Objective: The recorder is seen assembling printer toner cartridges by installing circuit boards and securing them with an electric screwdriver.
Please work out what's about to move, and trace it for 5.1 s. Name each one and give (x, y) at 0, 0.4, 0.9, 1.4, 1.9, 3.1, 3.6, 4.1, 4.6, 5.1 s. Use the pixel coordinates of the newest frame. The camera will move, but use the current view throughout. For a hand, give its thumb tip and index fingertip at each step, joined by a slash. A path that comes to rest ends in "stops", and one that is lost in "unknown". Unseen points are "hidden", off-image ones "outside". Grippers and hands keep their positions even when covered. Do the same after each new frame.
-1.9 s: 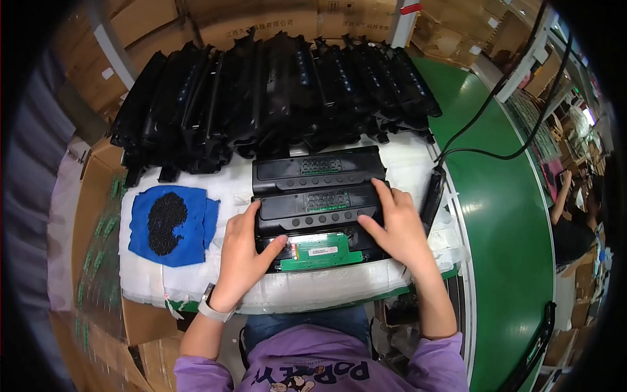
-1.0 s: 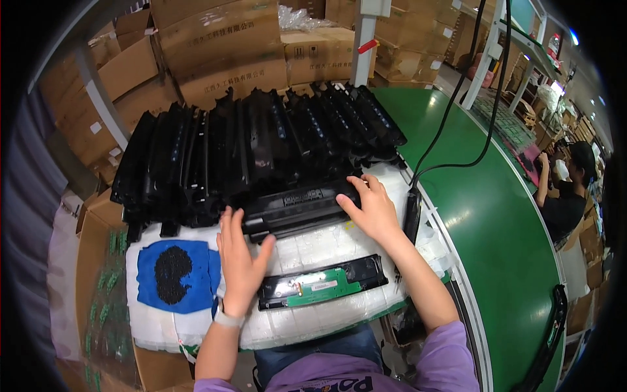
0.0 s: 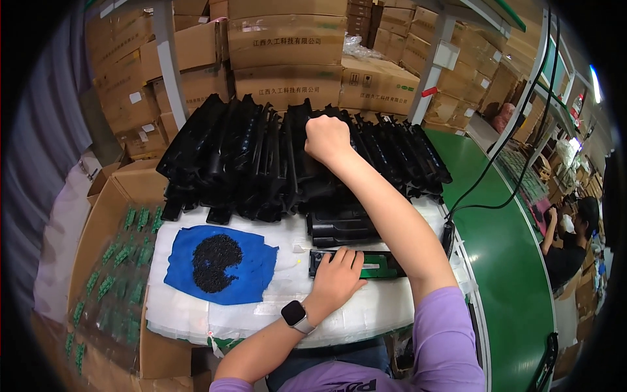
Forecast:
black plastic housing with blue buttons: (318, 162) (332, 142) (343, 141) (379, 270) (361, 307) (353, 293) stops
black plastic housing with blue buttons: hidden hidden hidden (278, 162) (289, 162) (263, 156) (256, 155) (353, 316) (355, 320) (356, 320)
left hand: (364, 281)/(360, 253) (362, 274)/(355, 247) (363, 267)/(354, 242) (302, 208)/(285, 196) (274, 197)/(265, 190) (239, 147)/(230, 145) (210, 168)/(206, 172) (279, 309)/(279, 302) (337, 350)/(343, 337) (341, 349)/(346, 336)
right hand: (317, 140)/(318, 137) (345, 135)/(345, 130) (359, 132)/(362, 129) (423, 273)/(421, 270) (395, 302)/(394, 298) (373, 281)/(373, 273) (320, 206)/(318, 188) (388, 333)/(381, 320) (380, 336)/(382, 326) (388, 340)/(394, 325)

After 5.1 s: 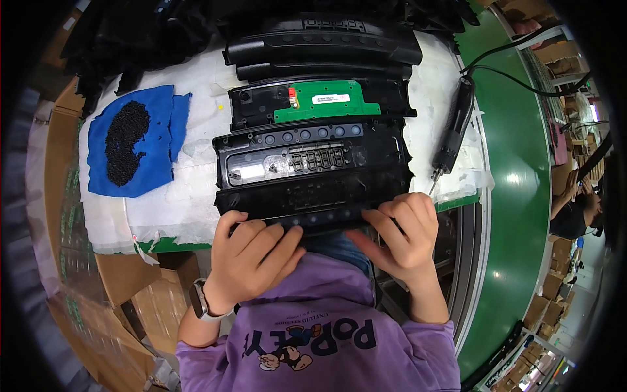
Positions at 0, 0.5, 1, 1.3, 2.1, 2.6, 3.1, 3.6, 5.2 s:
green circuit board: hidden hidden (76, 320) (83, 312) (75, 299) (52, 302) (101, 290) (333, 184) (313, 145)
green circuit board: hidden hidden (65, 326) (65, 326) (71, 305) (48, 307) (86, 335) (182, 143) (317, 216)
left hand: (290, 248)/(294, 231) (313, 240)/(313, 225) (80, 276)/(68, 279) (89, 312)/(79, 314) (82, 311)/(68, 304) (52, 303)/(54, 310) (106, 271)/(93, 232) (236, 116)/(239, 99) (295, 247)/(280, 204)
right hand: (363, 236)/(372, 217) (362, 234)/(369, 217) (201, 261)/(183, 253) (183, 246)/(166, 232) (182, 250)/(173, 233) (169, 249)/(165, 232) (150, 275)/(114, 277) (375, 215)/(370, 193) (342, 203)/(320, 186)

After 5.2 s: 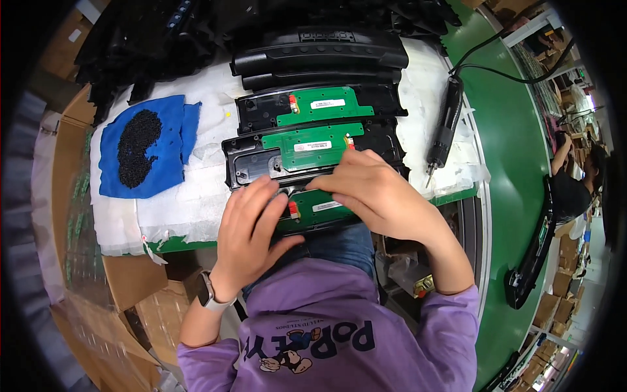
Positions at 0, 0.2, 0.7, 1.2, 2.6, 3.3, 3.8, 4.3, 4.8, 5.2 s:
black corded electric screwdriver: (445, 124) (445, 124) (445, 124) (445, 124) outside outside outside outside outside outside
left hand: (300, 244)/(285, 198) (299, 236)/(284, 193) (298, 239)/(300, 209) (151, 140)/(143, 142) (238, 64)/(253, 71) (276, 108)/(289, 107) (280, 113)/(290, 108) (245, 81)/(256, 107) (265, 90)/(272, 102) (260, 87)/(266, 98)
right hand: (342, 198)/(321, 182) (338, 203)/(318, 184) (345, 205)/(340, 169) (399, 180)/(406, 162) outside outside outside (287, 9)/outside (262, 22)/(278, 20) outside

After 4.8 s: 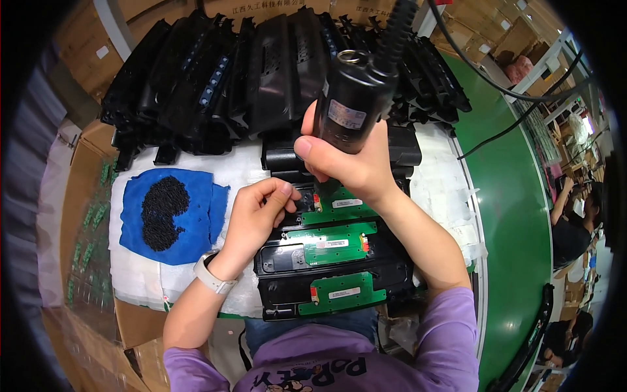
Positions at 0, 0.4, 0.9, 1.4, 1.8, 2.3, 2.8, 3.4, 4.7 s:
black corded electric screwdriver: (345, 118) (390, 113) (421, 127) (383, 134) (359, 175) (365, 142) (448, 137) (429, 136) (311, 149)
left hand: (292, 188)/(297, 198) (288, 186)/(293, 195) (300, 207)/(303, 204) (252, 172)/(264, 171) (255, 170)/(269, 171) (267, 175)/(272, 179) (287, 194)/(297, 187) (298, 206)/(305, 200) (268, 184)/(270, 178)
right hand: (300, 142)/(314, 138) (352, 117)/(343, 102) (443, 95)/(406, 78) (329, 158)/(324, 136) (290, 220)/(295, 194) (309, 187)/(311, 157) (475, 118)/(449, 84) (456, 103)/(422, 85) (299, 192)/(305, 165)

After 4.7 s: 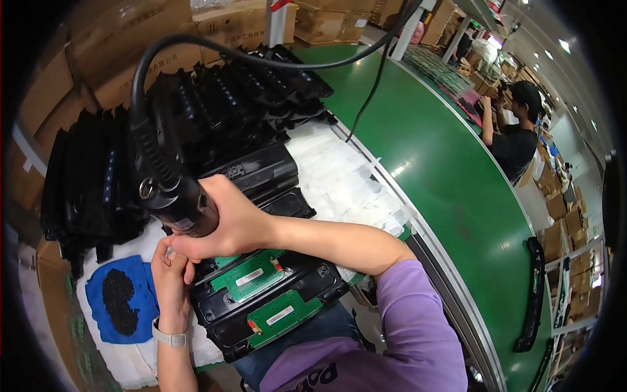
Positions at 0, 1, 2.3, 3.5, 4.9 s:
black corded electric screwdriver: (183, 208) (258, 146) (255, 176) (276, 199) (296, 168)
left hand: (182, 245)/(182, 238) (198, 249)/(201, 244) (156, 247)/(179, 247) (196, 245)/(209, 247) (207, 255)/(205, 247)
right hand: (181, 247)/(178, 225) (226, 167)/(210, 150) (241, 187)/(226, 162) (264, 232)/(243, 195) (292, 162)/(275, 151)

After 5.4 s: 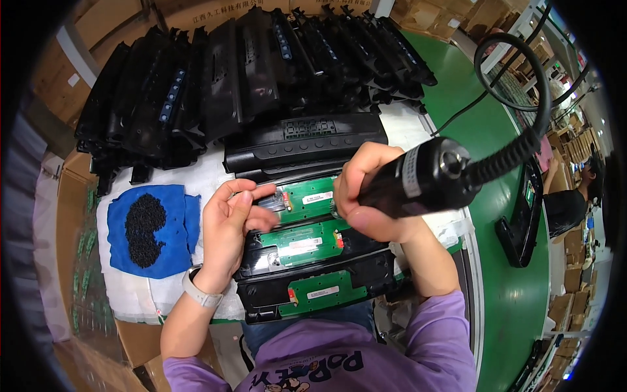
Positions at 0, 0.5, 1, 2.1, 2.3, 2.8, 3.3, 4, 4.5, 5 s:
black corded electric screwdriver: (407, 182) (404, 188) (425, 178) (422, 143) (403, 139) (373, 137) (435, 177) (423, 177) (370, 105) (336, 107)
left hand: (249, 191)/(255, 189) (260, 194)/(267, 194) (280, 214)/(286, 220) (261, 199)/(281, 203) (255, 206)/(268, 193) (252, 190)/(260, 192) (280, 211)/(282, 218) (292, 228)/(290, 230) (148, 219)/(131, 213) (128, 226)/(123, 228)
right hand: (340, 218)/(350, 186) (342, 218)/(347, 185) (464, 169)/(436, 137) (388, 142)/(379, 125) (354, 151)/(359, 135) (324, 165)/(336, 152) (468, 168)/(442, 136) (450, 169)/(426, 142) (331, 113)/(330, 103) (292, 133)/(306, 138)

